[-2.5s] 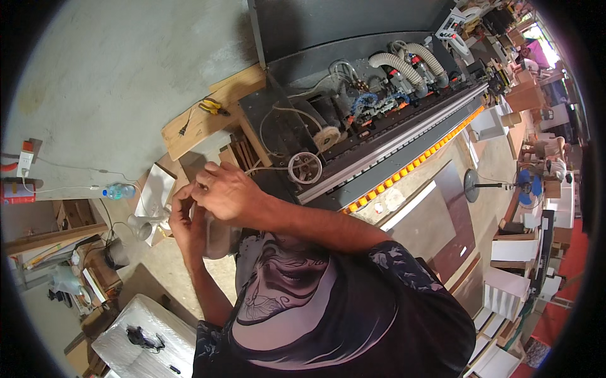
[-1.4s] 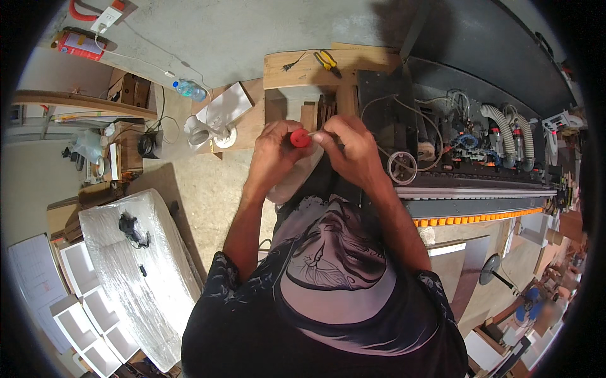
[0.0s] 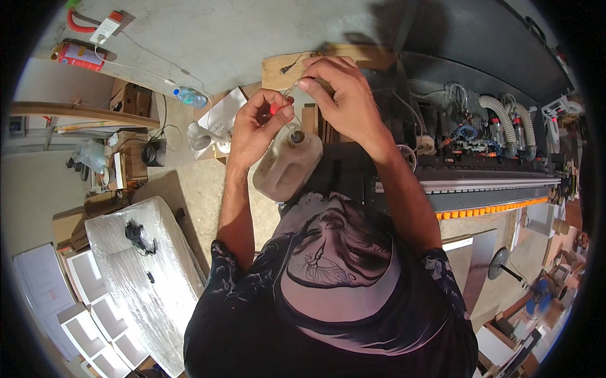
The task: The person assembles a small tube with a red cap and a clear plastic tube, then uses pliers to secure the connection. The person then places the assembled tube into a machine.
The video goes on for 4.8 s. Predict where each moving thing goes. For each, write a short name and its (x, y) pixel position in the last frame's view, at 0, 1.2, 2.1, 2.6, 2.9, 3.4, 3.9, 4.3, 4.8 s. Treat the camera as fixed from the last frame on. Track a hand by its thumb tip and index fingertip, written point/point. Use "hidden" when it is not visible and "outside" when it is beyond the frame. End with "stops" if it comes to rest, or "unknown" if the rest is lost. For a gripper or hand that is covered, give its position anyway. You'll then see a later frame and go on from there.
red plastic cap: (276, 110) (284, 97) (287, 94) (286, 94) (287, 92) (289, 92) (284, 93) (281, 93) (277, 91)
clear plastic tube with small valve: (292, 89) (297, 107) (302, 106) (303, 107) (308, 108) (309, 108) (305, 110) (302, 101) (308, 108)
left hand: (290, 109)/(285, 105) (275, 90)/(281, 92) (275, 89)/(284, 88) (274, 89)/(282, 87) (276, 87)/(283, 87) (278, 87)/(284, 87) (271, 88)/(280, 85) (266, 87)/(278, 86) (262, 86)/(274, 84)
right hand: (305, 84)/(311, 79) (305, 108)/(302, 112) (309, 109)/(304, 116) (308, 110)/(304, 118) (311, 101)/(307, 111) (312, 103)/(308, 113) (308, 104)/(307, 111) (308, 101)/(308, 104) (311, 128)/(309, 119)

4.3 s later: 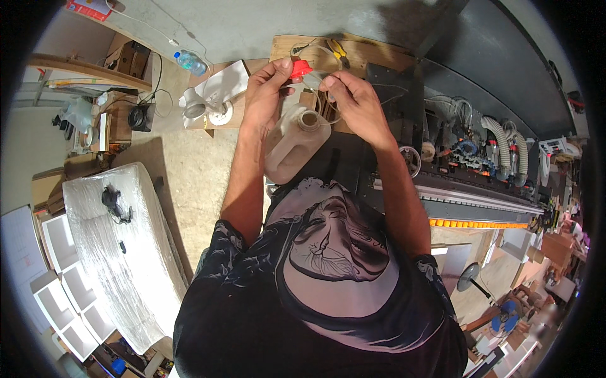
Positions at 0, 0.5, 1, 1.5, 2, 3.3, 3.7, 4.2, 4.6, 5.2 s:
red plastic cap: (299, 70) (296, 67) (287, 64) (284, 60) (287, 60) (307, 118) (312, 123) (308, 108) (311, 114) (316, 123)
clear plastic tube with small valve: (320, 82) (326, 91) (320, 76) (327, 72) (328, 85) (331, 146) (332, 152) (332, 156) (329, 152) (327, 154)
left hand: (286, 61)/(297, 63) (283, 58)/(294, 60) (272, 55)/(287, 60) (268, 50)/(282, 54) (270, 53)/(283, 52) (312, 136)/(301, 86) (322, 150)/(340, 128) (324, 157)/(330, 150) (316, 143)/(329, 133) (310, 135)/(330, 122)
right hand: (329, 83)/(325, 87) (326, 112)/(324, 102) (334, 103)/(333, 93) (348, 95)/(345, 86) (347, 108)/(345, 96) (340, 159)/(340, 146) (344, 166)/(344, 161) (344, 171)/(339, 167) (338, 169)/(334, 162) (331, 168)/(333, 155)

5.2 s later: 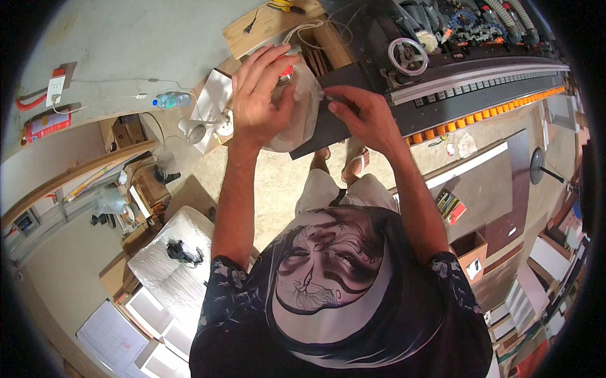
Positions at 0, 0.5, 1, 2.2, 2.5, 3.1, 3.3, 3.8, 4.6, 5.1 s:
left hand: (290, 86)/(296, 61) (307, 100)/(311, 92) (306, 98)/(307, 88) (285, 78)/(274, 57) (285, 76)/(272, 58) (269, 77)/(267, 65) (270, 75)/(268, 65) (265, 72)/(260, 56) (282, 75)/(285, 55) (276, 79)/(278, 60)
right hand: (334, 107)/(330, 93) (332, 105)/(328, 98) (344, 111)/(337, 100) (350, 112)/(339, 101) (348, 112)/(339, 101) (349, 112)/(340, 101) (349, 113)/(339, 102) (349, 114)/(339, 103) (345, 116)/(336, 104) (344, 117)/(335, 105)

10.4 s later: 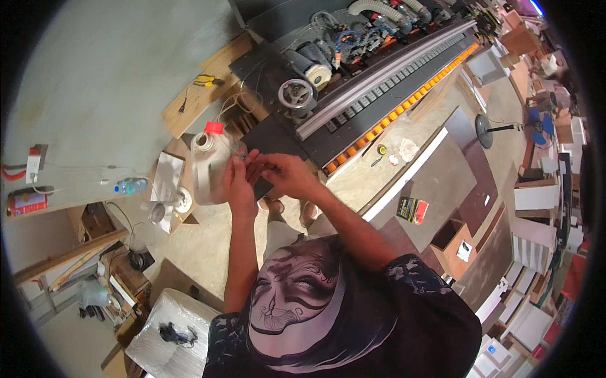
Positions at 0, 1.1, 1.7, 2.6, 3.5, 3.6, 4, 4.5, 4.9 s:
red plastic cap: (214, 129) (219, 128) (220, 125) (229, 111) (226, 121) (228, 122) (235, 127) stops
clear plastic tube with small valve: (244, 157) (246, 154) (229, 107) (245, 95) (241, 97) (243, 100) (245, 143) (252, 149) (252, 151)
left hand: (238, 158)/(243, 150) (205, 140)/(203, 126) (213, 133)/(204, 132) (196, 137)/(194, 131) (203, 145)/(201, 140) (203, 144)/(201, 140) (203, 145)/(198, 137) (241, 160)/(243, 152) (239, 147)/(249, 142)
right hand: (264, 175)/(258, 162) (262, 164)/(257, 159) (223, 136)/(236, 121) (221, 113)/(226, 102) (225, 123)/(234, 112) (227, 128)/(236, 116) (252, 155)/(247, 143) (263, 158)/(253, 146) (264, 156)/(258, 159)

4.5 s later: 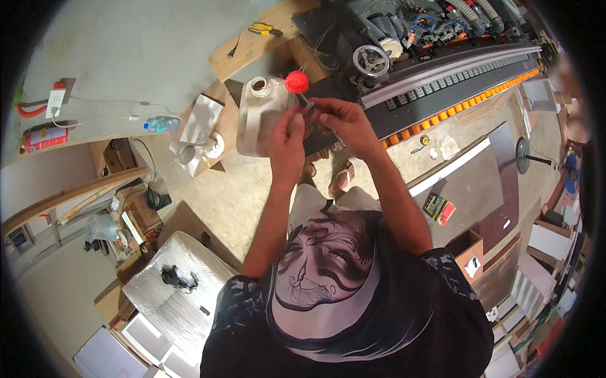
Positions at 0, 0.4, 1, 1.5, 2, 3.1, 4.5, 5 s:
left hand: (296, 115)/(299, 108) (297, 101)/(308, 99) (301, 99)/(315, 101) (299, 100)/(312, 100) (304, 105)/(312, 102) (301, 110)/(303, 107) (297, 118)/(301, 115) (302, 115)/(304, 112)
right hand: (320, 118)/(311, 104) (323, 117)/(315, 119) (328, 110)/(312, 124) (328, 112)/(310, 122) (322, 103)/(306, 112) (321, 107)/(313, 130) (312, 127)/(319, 122) (313, 127)/(324, 119)

